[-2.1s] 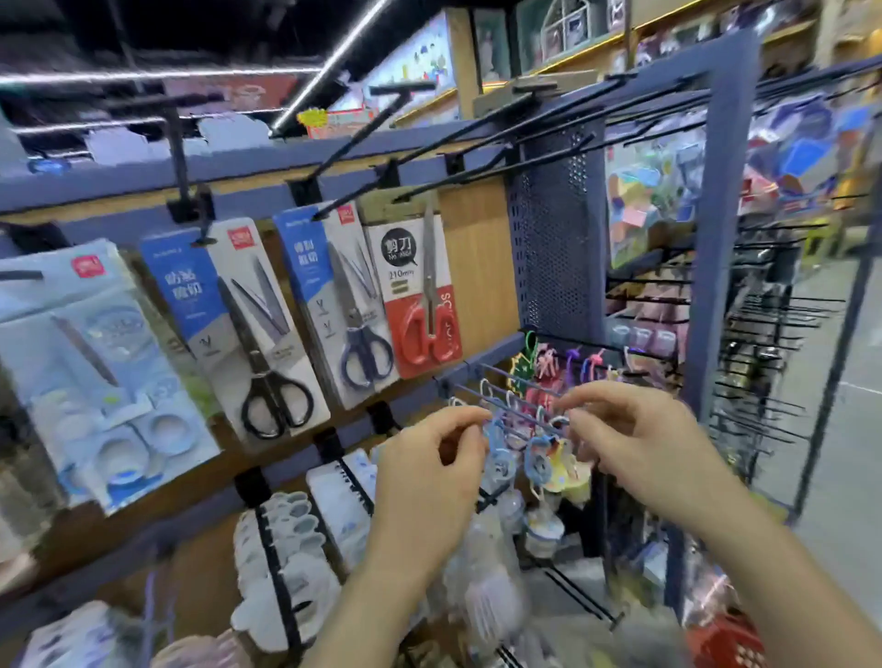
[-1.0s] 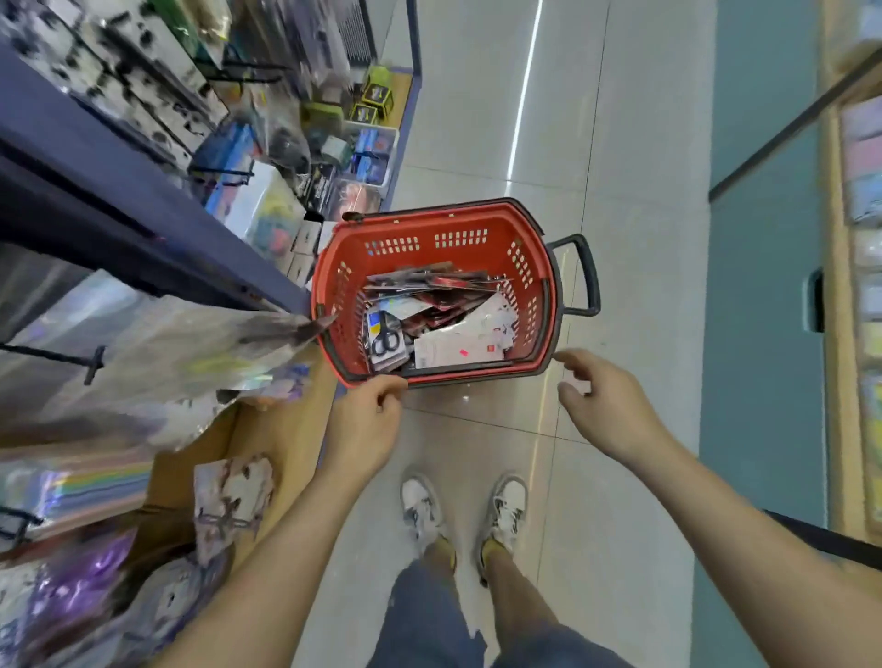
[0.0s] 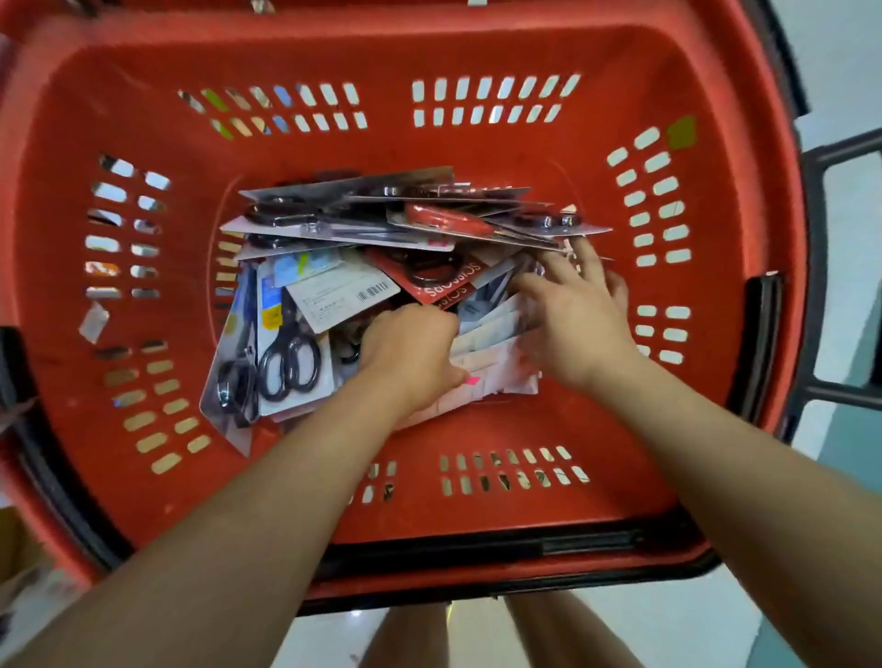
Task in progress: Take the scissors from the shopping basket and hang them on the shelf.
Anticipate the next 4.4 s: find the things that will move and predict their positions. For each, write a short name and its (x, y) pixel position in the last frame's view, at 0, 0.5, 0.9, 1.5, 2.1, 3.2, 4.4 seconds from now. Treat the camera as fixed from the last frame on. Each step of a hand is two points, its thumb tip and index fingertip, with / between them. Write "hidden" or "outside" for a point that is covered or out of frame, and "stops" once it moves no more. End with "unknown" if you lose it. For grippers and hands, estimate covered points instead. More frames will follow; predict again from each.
black scissors on blue-white card: hidden (495, 238) (490, 295) (541, 315) hidden hidden hidden
red scissors on white card: hidden hidden (557, 294) (592, 398) hidden hidden hidden
white-backed scissors pack: (489, 355) (553, 246) hidden hidden hidden hidden hidden
left hand: (478, 365)/(447, 342) (425, 362)/(389, 363) (379, 326)/(374, 311) (173, 442)/(193, 337) unknown
right hand: (530, 330)/(511, 278) (439, 328)/(468, 264) (498, 302)/(505, 267) (585, 293)/(541, 276) unknown

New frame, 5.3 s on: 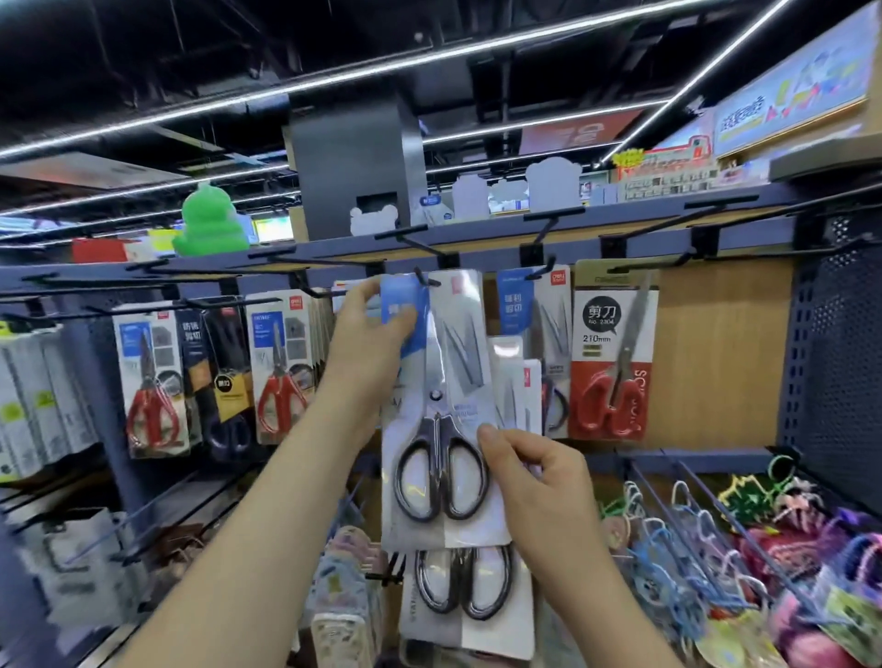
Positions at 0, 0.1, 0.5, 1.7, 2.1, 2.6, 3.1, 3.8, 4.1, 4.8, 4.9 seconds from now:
black scissors on blue-white card: (438, 410) (440, 395) (444, 367) (475, 292) hidden hidden hidden hidden hidden hidden hidden
black scissors on blue-white card: (471, 551) (465, 533) (554, 468) (442, 417) (438, 419) (441, 385) (450, 361) stops
red scissors on white card: (531, 399) (471, 616) (561, 588) (509, 538) (489, 553) (491, 498) (560, 491) (499, 445) (501, 444) (506, 410) (518, 402)
blue scissors on black-yellow card: hidden hidden hidden hidden hidden hidden hidden (550, 400) (551, 431) (595, 470) (600, 477)
left hand: (412, 306)/(405, 286) (422, 371)/(402, 314) (414, 375)/(417, 346) (413, 263)/(407, 261) (407, 272)/(410, 260) (405, 379)/(408, 345) (422, 377)/(422, 344) (473, 437)/(468, 429) (456, 439)/(474, 429) (470, 311)/(454, 304) (492, 289)/(485, 288)
right hand: (477, 418)/(483, 471) (476, 404)/(477, 451) (564, 442)/(550, 437) (464, 412)/(477, 347) (452, 391)/(474, 339) (496, 395)/(486, 360) (590, 410)/(598, 369) (557, 429)/(569, 383) (542, 487)/(544, 420) (569, 523)/(560, 511) (565, 530)/(564, 519)

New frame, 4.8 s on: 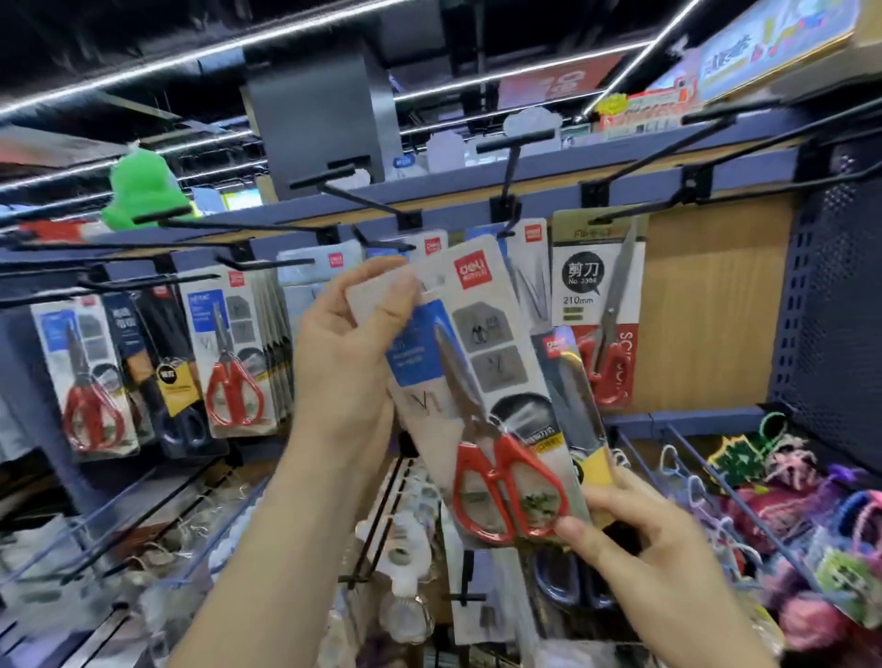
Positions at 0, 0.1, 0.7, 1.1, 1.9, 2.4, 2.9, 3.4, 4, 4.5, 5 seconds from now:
red scissors on white card: (471, 393) (491, 383) (532, 364) (366, 449) outside outside outside outside outside outside outside
blue scissors on black-yellow card: (576, 461) (581, 468) (606, 488) (574, 450) (165, 477) (21, 410) (79, 395) (144, 367) (120, 367) stops
left hand: (421, 275)/(404, 268) (444, 246)/(438, 245) (473, 216)/(482, 203) (340, 284)/(359, 293) (66, 386)/(90, 383) outside (38, 388)/(40, 420) (40, 398)/outside outside outside outside
right hand: (549, 519)/(538, 505) (546, 524)/(543, 515) (583, 502)/(567, 508) (583, 493)/(631, 370) (201, 518)/(181, 489) (54, 448)/(24, 429) (73, 419)/(62, 420) (150, 402)/(174, 390) outside outside outside

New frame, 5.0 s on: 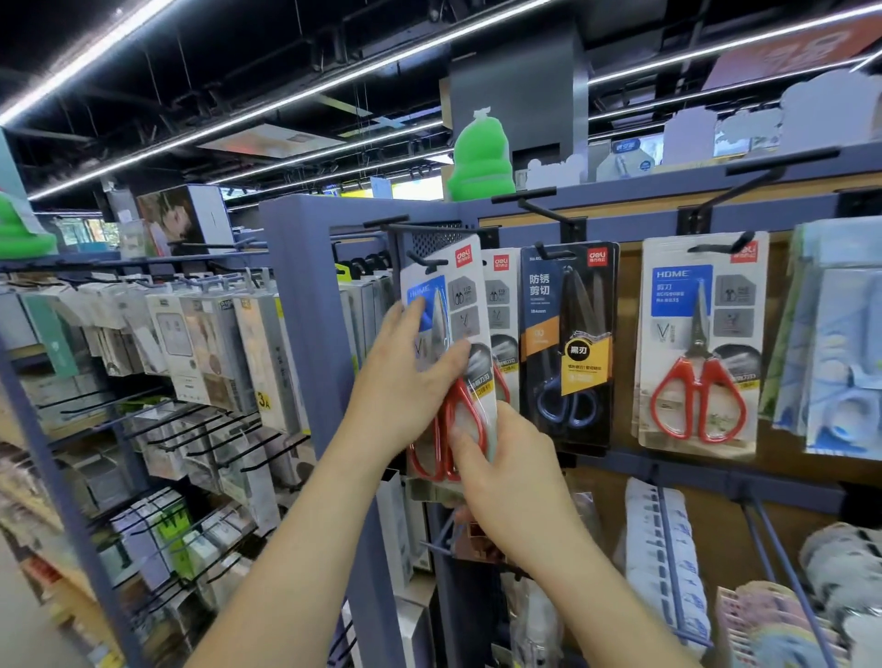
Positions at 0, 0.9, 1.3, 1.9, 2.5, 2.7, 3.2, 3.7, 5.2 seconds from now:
red scissors on white card: (449, 365) (472, 339) (472, 302) stops
left hand: (477, 338)/(431, 283) (500, 375)/(454, 314) (638, 601)/(648, 583) unknown
right hand: (452, 420)/(453, 429) (591, 511)/(570, 482) outside unknown

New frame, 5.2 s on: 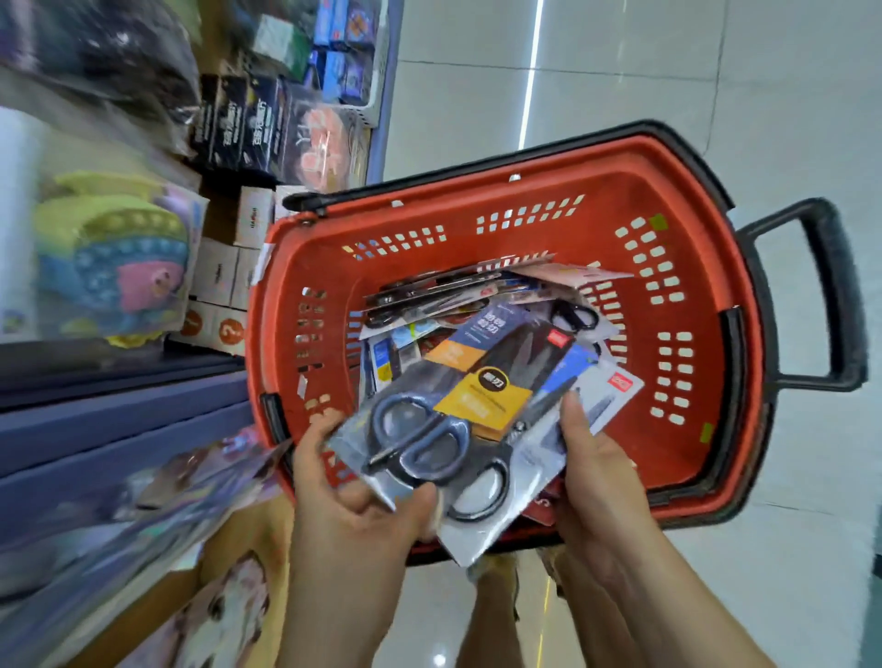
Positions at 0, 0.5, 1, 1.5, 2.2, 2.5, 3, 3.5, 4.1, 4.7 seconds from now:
blue scissors on black-yellow card: (462, 399) (609, 515) hidden hidden hidden hidden hidden hidden hidden hidden
black scissors on blue-white card: (537, 448) (792, 550) hidden hidden hidden hidden hidden hidden hidden hidden
left hand: (431, 495)/(356, 408) (444, 647)/(420, 524) unknown
right hand: (560, 395)/(523, 408) (587, 512)/(611, 523) unknown

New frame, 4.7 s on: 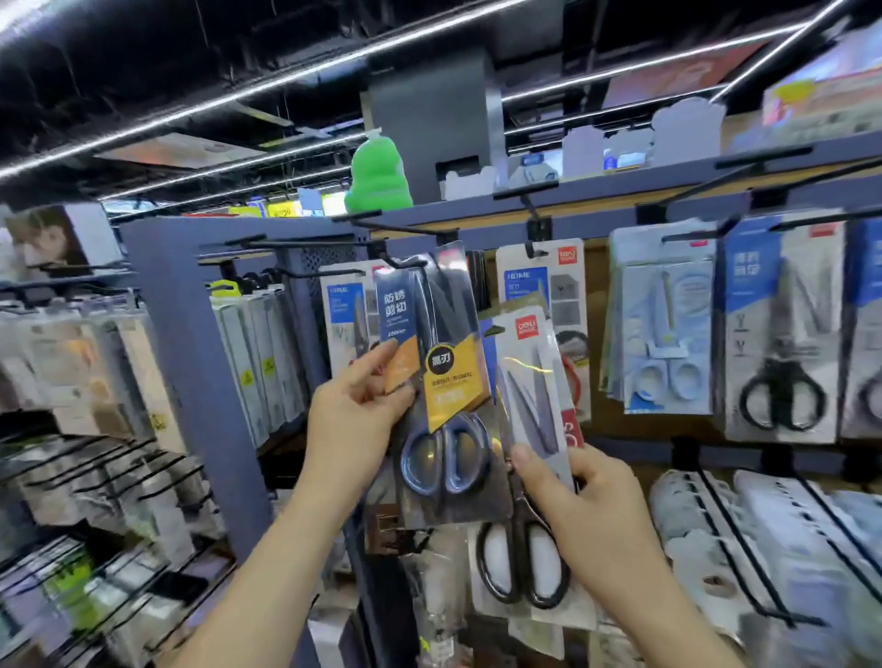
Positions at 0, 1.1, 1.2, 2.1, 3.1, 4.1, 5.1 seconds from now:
blue scissors on black-yellow card: (441, 386) (451, 332) stops
black scissors on blue-white card: (531, 461) (577, 484) (623, 495) outside outside (878, 271) (878, 271)
dark scissors on red-white cards: (568, 420) (680, 475) (736, 490) outside outside outside outside
left hand: (407, 389)/(393, 339) (528, 328)/(522, 332) (554, 324)/(550, 330) outside outside/(852, 290) outside/(881, 327) outside
right hand: (518, 444)/(571, 506) (629, 555)/(622, 548) (682, 583)/(701, 574) outside outside outside outside

